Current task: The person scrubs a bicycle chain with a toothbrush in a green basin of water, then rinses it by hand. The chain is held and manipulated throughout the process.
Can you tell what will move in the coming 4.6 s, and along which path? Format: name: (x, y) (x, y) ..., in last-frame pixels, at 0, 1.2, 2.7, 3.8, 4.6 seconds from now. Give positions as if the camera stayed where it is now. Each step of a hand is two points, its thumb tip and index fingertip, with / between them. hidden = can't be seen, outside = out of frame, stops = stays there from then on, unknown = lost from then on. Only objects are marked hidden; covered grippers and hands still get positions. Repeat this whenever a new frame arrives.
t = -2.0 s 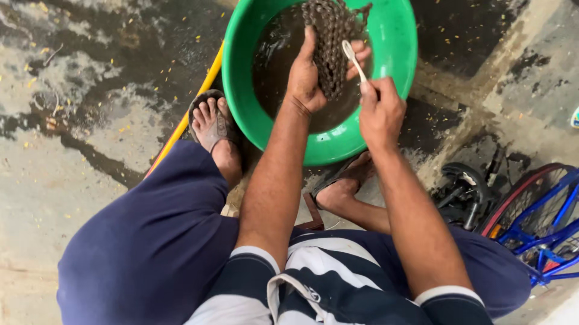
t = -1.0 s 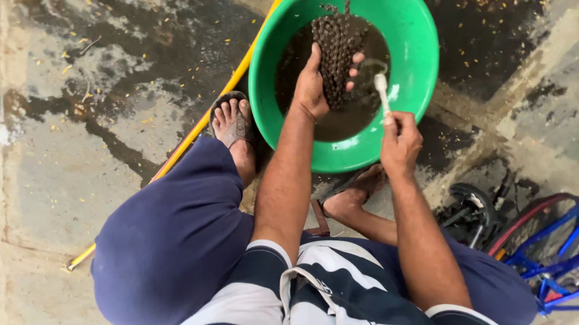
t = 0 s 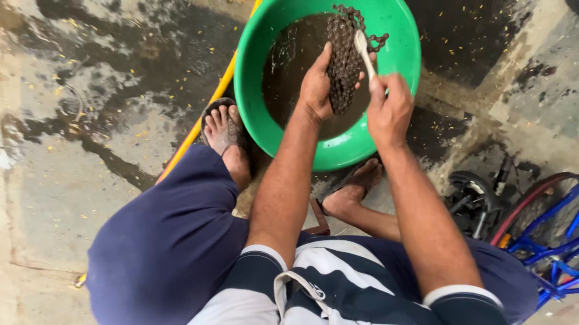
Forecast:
bicycle chain: (344, 59) (346, 58) (343, 91) (347, 90) (345, 75)
white and orange toothbrush: (367, 61) (359, 110) (346, 86) (352, 79) (352, 109)
left hand: (327, 45)/(357, 45) (329, 47)/(356, 54) (312, 44)/(349, 42) (332, 46)/(367, 40) (326, 44)/(363, 43)
right hand: (373, 93)/(376, 99) (369, 119)/(370, 121) (363, 111)/(364, 110) (364, 101)/(367, 101) (368, 109)/(372, 113)

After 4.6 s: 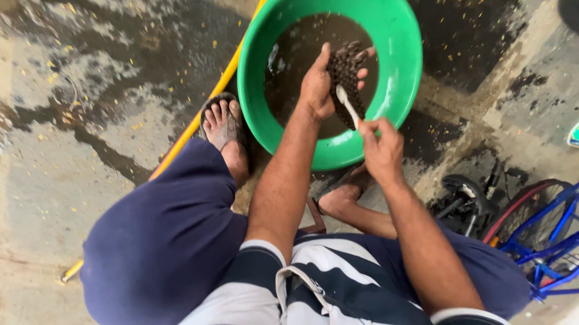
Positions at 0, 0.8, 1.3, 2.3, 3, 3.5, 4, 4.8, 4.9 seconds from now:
bicycle chain: (346, 76) (354, 90) (339, 79) (334, 73) (363, 68) (382, 67) (319, 61) (323, 51) (314, 46)
white and orange toothbrush: (351, 110) (378, 76) (355, 93) (356, 106) (438, 62) (404, 30) (350, 112) (336, 117) (341, 126)
left hand: (328, 44)/(364, 45) (331, 43)/(365, 53) (319, 43)/(353, 47) (311, 41)/(344, 43) (310, 50)/(349, 43) (381, 88)/(388, 71) (297, 40)/(335, 42) (293, 25)/(334, 22) (288, 24)/(331, 19)
right hand: (366, 111)/(370, 115) (382, 106)/(385, 108) (372, 103)/(373, 105) (371, 117)/(374, 116) (389, 70)/(401, 63) (383, 81)/(389, 62) (356, 117)/(355, 103) (347, 139)/(345, 119) (348, 139)/(346, 118)

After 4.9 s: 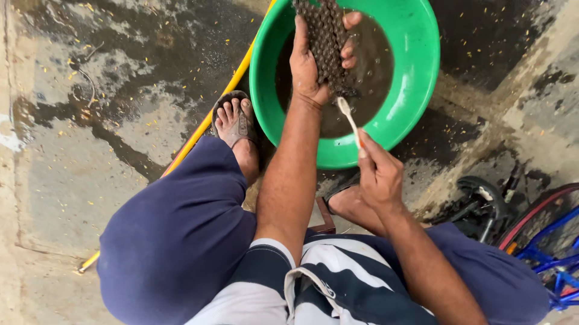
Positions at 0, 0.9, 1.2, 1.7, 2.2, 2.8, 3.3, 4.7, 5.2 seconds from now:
bicycle chain: (327, 43) (339, 39) (340, 42) (351, 38) (343, 40) (341, 41) (312, 51) (340, 49) (351, 60)
white and orange toothbrush: (353, 125) (355, 111) (354, 112) (373, 80) (356, 112) (343, 116) (302, 76) stops
small dark rag: hidden hidden hidden hidden hidden hidden (344, 96) (361, 110) (379, 115)
left hand: (301, 20)/(344, 16) (318, 27)/(363, 19) (318, 27)/(361, 12) (323, 23)/(371, 24) (318, 23)/(360, 21) (319, 28)/(358, 27) (286, 33)/(323, 22) (317, 32)/(349, 19) (321, 42)/(359, 39)
right hand: (360, 138)/(359, 117) (368, 124)/(370, 100) (367, 125)/(369, 101) (374, 119)/(378, 96) (361, 135)/(359, 115) (351, 134)/(350, 113) (343, 120)/(345, 104) (364, 116)/(367, 105) (368, 124)/(367, 110)

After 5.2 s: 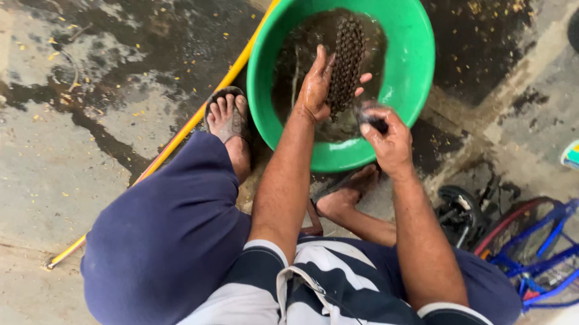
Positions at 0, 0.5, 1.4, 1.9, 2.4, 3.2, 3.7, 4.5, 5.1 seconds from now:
bicycle chain: (346, 65) (363, 53) (329, 74) (346, 78) (364, 63) (324, 71) (345, 68) (358, 59) (329, 71)
small dark rag: (371, 121) (347, 85) (360, 100) (386, 129) (375, 51) (370, 100) (395, 126) (372, 99) (357, 92)
left hand: (319, 45)/(355, 45) (332, 48)/(367, 51) (311, 55)/(344, 61) (332, 63)/(358, 63) (355, 60)/(377, 71) (306, 59)/(339, 63) (354, 85)/(359, 66) (364, 51)/(360, 49) (310, 55)/(338, 52)
right hand: (359, 129)/(359, 116) (356, 93)/(347, 81) (346, 113)/(351, 96) (376, 120)/(368, 110) (364, 64)/(368, 45) (351, 120)/(356, 102) (376, 128)/(372, 119) (358, 93)/(363, 80) (360, 120)/(357, 107)

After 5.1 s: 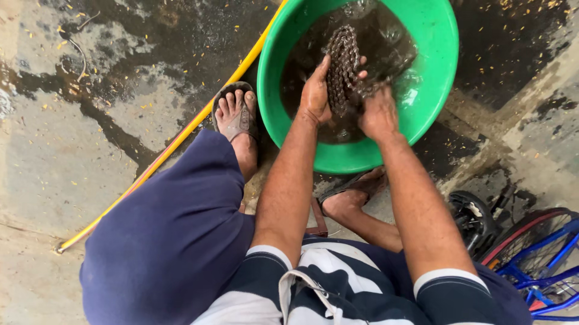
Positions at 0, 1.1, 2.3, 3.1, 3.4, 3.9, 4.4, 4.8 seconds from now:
bicycle chain: (343, 67) (367, 50) hidden (394, 62) (366, 65) (355, 71) (352, 69) (380, 71)
small dark rag: (371, 88) (396, 109) (406, 91) (386, 96) (381, 97) (378, 91) (385, 83) (436, 79)
left hand: (324, 50)/(354, 47) (350, 38)/(379, 37) (407, 80)/(414, 74) (408, 62)/(407, 54) (369, 44)/(371, 41) (342, 34)/(356, 47) (341, 33)/(357, 42) (364, 70)/(363, 55)
right hand: (371, 118)/(370, 104) (383, 111)/(384, 103) (401, 77)/(410, 68) (422, 52)/(417, 39) (372, 89)/(382, 76) (361, 84)/(371, 78) (364, 77)/(364, 73) (418, 69)/(418, 59)

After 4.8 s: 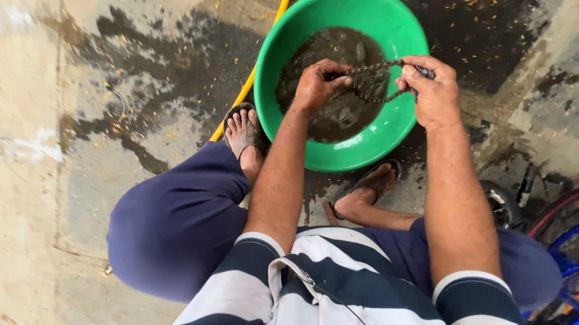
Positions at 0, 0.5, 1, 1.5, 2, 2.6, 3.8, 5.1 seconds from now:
bicycle chain: (369, 76) (371, 23) (369, 16) (355, 64) (368, 12) (400, 55) hidden (373, 61)
small dark rag: (422, 74) (416, 67) (378, 66) (356, 82) (347, 95) (378, 74) (334, 119) (367, 99)
left hand: (353, 78)/(351, 65) (323, 16)/(315, 0) outside (388, 34)/(387, 17) (368, 24)/(368, 13) (445, 40)/(443, 19) outside unknown
right hand: (403, 69)/(402, 60) (424, 37)/(420, 31) (378, 37)/(373, 41) (348, 90)/(343, 66) (340, 90)/(340, 73) (363, 53)/(373, 51) (328, 121)/(331, 98) (350, 88)/(359, 69)

